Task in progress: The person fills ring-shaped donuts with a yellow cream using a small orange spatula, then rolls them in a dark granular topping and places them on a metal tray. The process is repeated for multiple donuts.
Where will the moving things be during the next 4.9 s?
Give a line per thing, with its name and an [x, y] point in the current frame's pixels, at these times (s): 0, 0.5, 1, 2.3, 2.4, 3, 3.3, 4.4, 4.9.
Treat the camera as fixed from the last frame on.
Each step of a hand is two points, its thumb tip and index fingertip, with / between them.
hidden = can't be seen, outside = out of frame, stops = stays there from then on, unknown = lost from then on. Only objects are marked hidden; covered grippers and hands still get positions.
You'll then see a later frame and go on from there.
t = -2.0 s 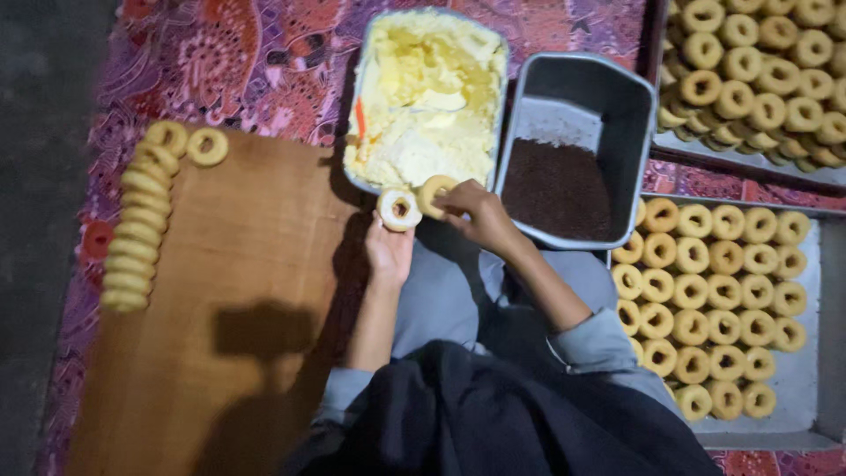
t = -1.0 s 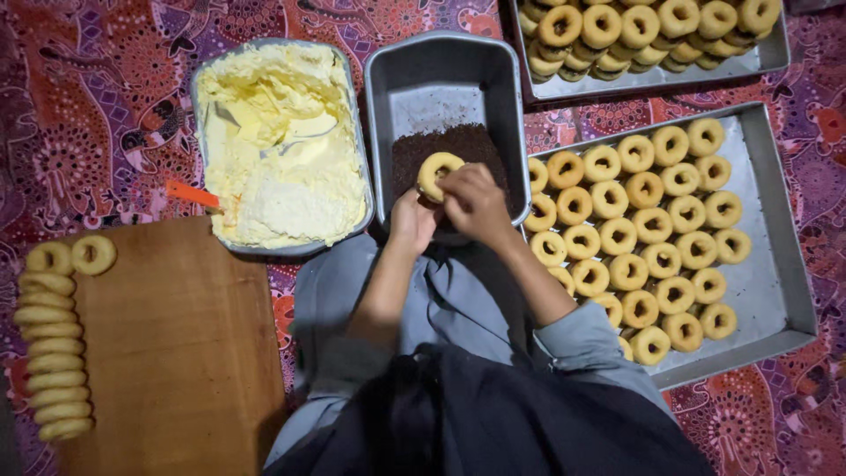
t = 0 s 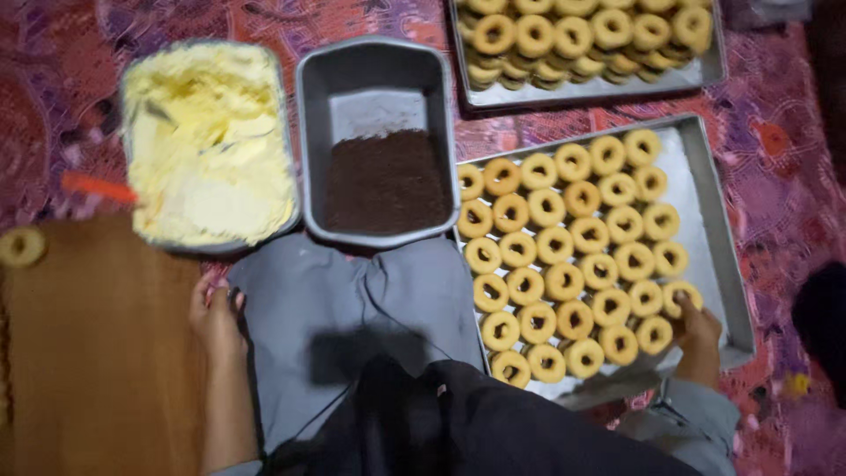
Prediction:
golden ring donut: [681, 299] [666, 293] [652, 287] stops
golden ring donut: outside outside outside [100, 288] [104, 242] [109, 213] [105, 215] [86, 299] [333, 216]
golden ring donut: outside outside outside [138, 326] [128, 318] [179, 284] [152, 293] [157, 280] [277, 220]
left hand: [221, 280]/[215, 272] [90, 337]/[60, 357] outside [171, 299]/[190, 288] [161, 295]/[186, 281] [190, 268]/[225, 256] [169, 286]/[197, 263] [192, 271]/[213, 249] [307, 218]/[317, 211]
right hand: [680, 281]/[681, 284] [634, 266]/[673, 261] [494, 216]/[518, 195] [203, 268]/[200, 249] [209, 238]/[193, 217] [218, 202]/[217, 177] [219, 211]/[212, 187] [205, 283]/[183, 272] [365, 207]/[369, 196]

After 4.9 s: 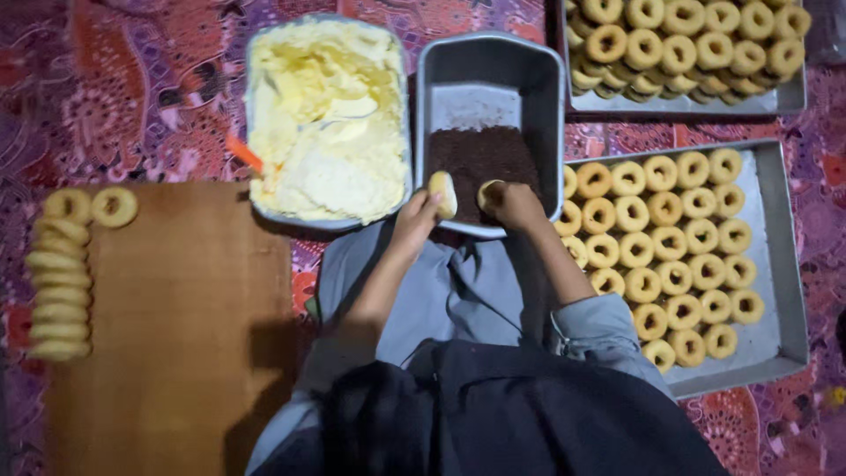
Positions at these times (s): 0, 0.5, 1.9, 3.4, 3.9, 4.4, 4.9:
golden ring donut: [492, 196] [514, 177] [754, 323] [733, 328] stops
golden ring donut: [443, 194] [475, 187] hidden hidden hidden hidden hidden
golden ring donut: [59, 349] [59, 349] hidden [305, 256] [283, 232] [298, 197] [340, 200]
golden ring donut: [59, 332] [59, 332] hidden [281, 276] [282, 248] [294, 239] [318, 236]
left hand: [436, 198]/[440, 192] [460, 185]/[475, 182] [315, 285]/[305, 276] [268, 263]/[279, 254] [259, 238]/[286, 217] [270, 240]/[295, 221] [298, 238]/[318, 219]
right hand: [484, 193]/[487, 182] [523, 194]/[521, 175] [763, 310]/[762, 320] [302, 280]/[298, 252] [298, 231]/[285, 216] [306, 228]/[296, 212] [342, 239]/[333, 222]

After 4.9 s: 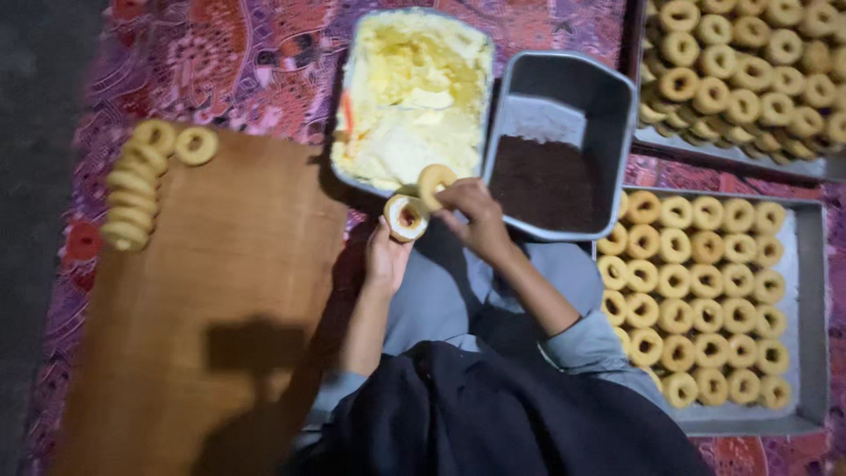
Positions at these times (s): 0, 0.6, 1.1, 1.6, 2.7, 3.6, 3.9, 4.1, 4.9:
golden ring donut: [438, 186] [575, 201] [558, 189] [795, 247] [796, 237] stops
golden ring donut: [406, 217] [537, 207] [560, 199] hidden hidden hidden hidden hidden hidden
golden ring donut: [124, 235] [124, 235] [124, 235] [124, 235] [124, 235] [356, 255] [439, 270] [393, 277] [418, 171]
golden ring donut: [130, 218] [130, 218] [130, 218] [130, 218] [130, 218] [329, 279] [392, 299] [376, 281] [385, 231]
left hand: [383, 215]/[402, 203] [541, 209]/[535, 201] [540, 192]/[553, 185] [529, 207]/[529, 187] [237, 233]/[206, 225] [359, 254]/[347, 239] [399, 288]/[410, 269] [361, 255]/[387, 248] [362, 228]/[380, 215]
right hand: [436, 222]/[435, 204] [603, 201]/[597, 193] [596, 197]/[615, 179] [810, 258]/[802, 253] [813, 231]/[844, 229] [532, 238]/[532, 220] [444, 254]/[439, 246] [404, 283]/[407, 253] [416, 197]/[407, 183]

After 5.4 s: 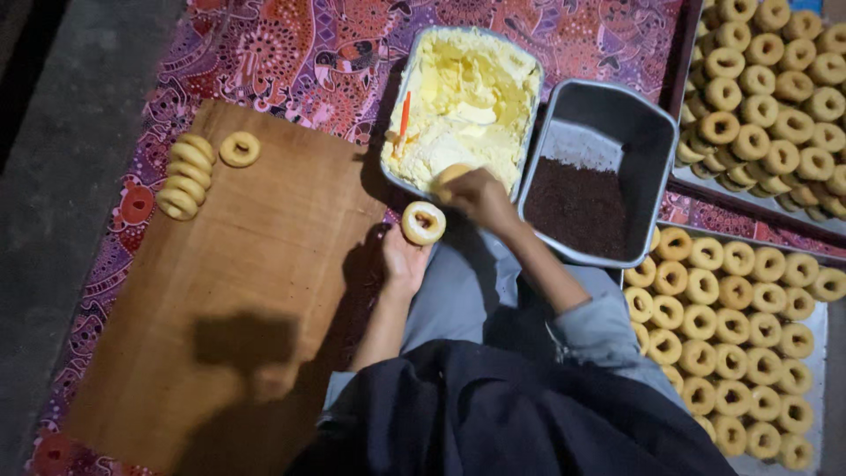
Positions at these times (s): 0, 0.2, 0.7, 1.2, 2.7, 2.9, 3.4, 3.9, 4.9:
golden ring donut: [452, 180] [451, 194] [601, 221] [643, 211] outside stops
golden ring donut: [423, 222] [425, 222] [560, 212] [592, 206] hidden hidden hidden hidden hidden
golden ring donut: [176, 204] [176, 204] [176, 204] [176, 204] [176, 204] [176, 204] [176, 204] [231, 213] [468, 168]
golden ring donut: [184, 189] [184, 189] [184, 189] [184, 189] [184, 189] [184, 189] [184, 189] [214, 225] [422, 224]
left hand: [393, 220]/[414, 208] [398, 217]/[421, 207] [536, 215]/[538, 211] [563, 202]/[570, 203] [362, 273]/[352, 262] [350, 269]/[334, 261] [219, 198]/[176, 199] [242, 208]/[225, 216] [397, 215]/[419, 211]
right hand: [452, 200]/[445, 186] [455, 227]/[446, 210] [589, 218]/[591, 213] [644, 221]/[644, 205] [843, 311]/outside outside [679, 270]/[705, 262] [597, 241]/[606, 228] [454, 195]/[454, 184]

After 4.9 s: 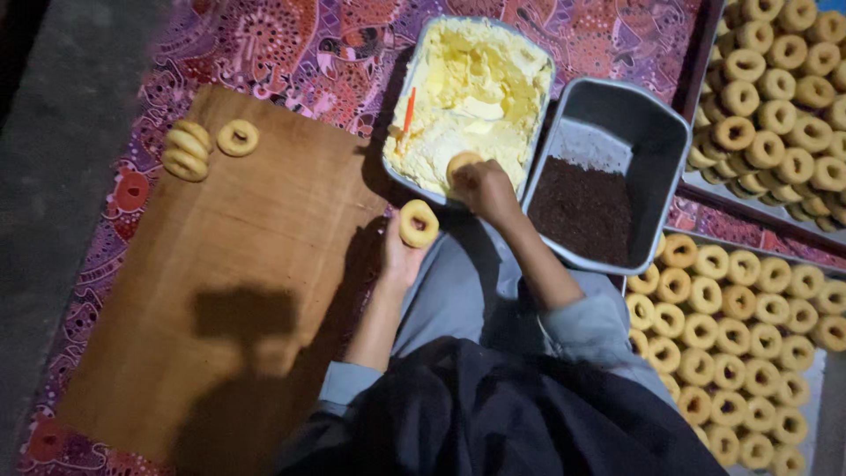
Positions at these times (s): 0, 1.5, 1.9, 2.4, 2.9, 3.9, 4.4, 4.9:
golden ring donut: [465, 169] [600, 234] [624, 236] [625, 215] outside [828, 369] stops
golden ring donut: [418, 223] [554, 225] [587, 201] [621, 227] hidden hidden hidden hidden
golden ring donut: [184, 165] [184, 165] [184, 165] [184, 165] [184, 165] [184, 165] [192, 166] [411, 245]
golden ring donut: [186, 147] [186, 147] [186, 147] [186, 147] [186, 147] [186, 147] [196, 155] [405, 254]
left hand: [393, 214]/[415, 211] [539, 226]/[543, 223] [573, 208]/[571, 209] [590, 213]/[602, 214] [514, 224]/[518, 206] [270, 257]/[247, 255] [215, 165]/[174, 155] [404, 256]/[389, 240]
right hand: [451, 197]/[451, 186] [585, 235]/[589, 225] [640, 242]/[634, 225] [646, 228]/[649, 216] outside [800, 326]/outside [708, 304]/[745, 301] [456, 254]/[459, 237]

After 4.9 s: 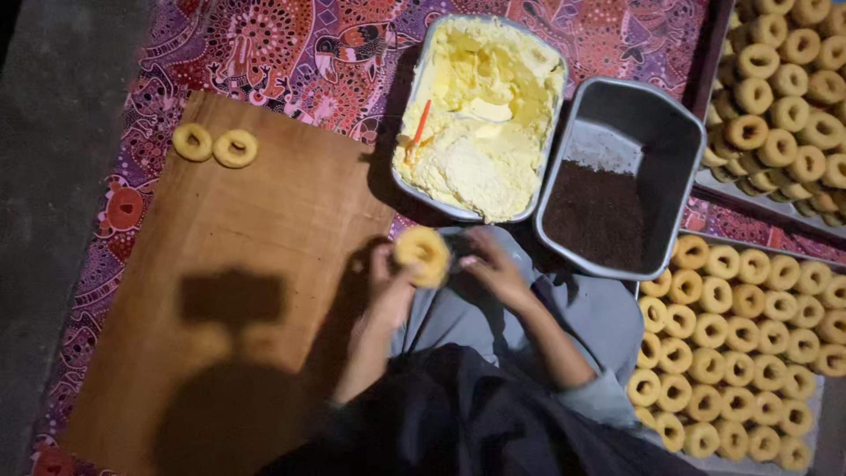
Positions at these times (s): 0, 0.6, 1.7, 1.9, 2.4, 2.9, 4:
golden ring donut: [422, 255] [460, 175] [452, 235] [509, 234] [664, 211] [699, 227] outside
golden ring donut: [416, 264] [412, 242] [423, 224] [459, 230] [578, 233] [610, 214] hidden
left hand: [415, 266]/[398, 249] [385, 224]/[406, 220] [401, 219]/[417, 201] [430, 223]/[446, 208] [541, 224]/[548, 220] [584, 219]/[577, 215] [581, 209]/[587, 200]
right hand: [468, 263]/[470, 245] [457, 194]/[453, 176] [456, 245]/[446, 224] [490, 241]/[490, 216] [607, 225]/[614, 212] [664, 230]/[656, 216] [845, 407]/[840, 402]

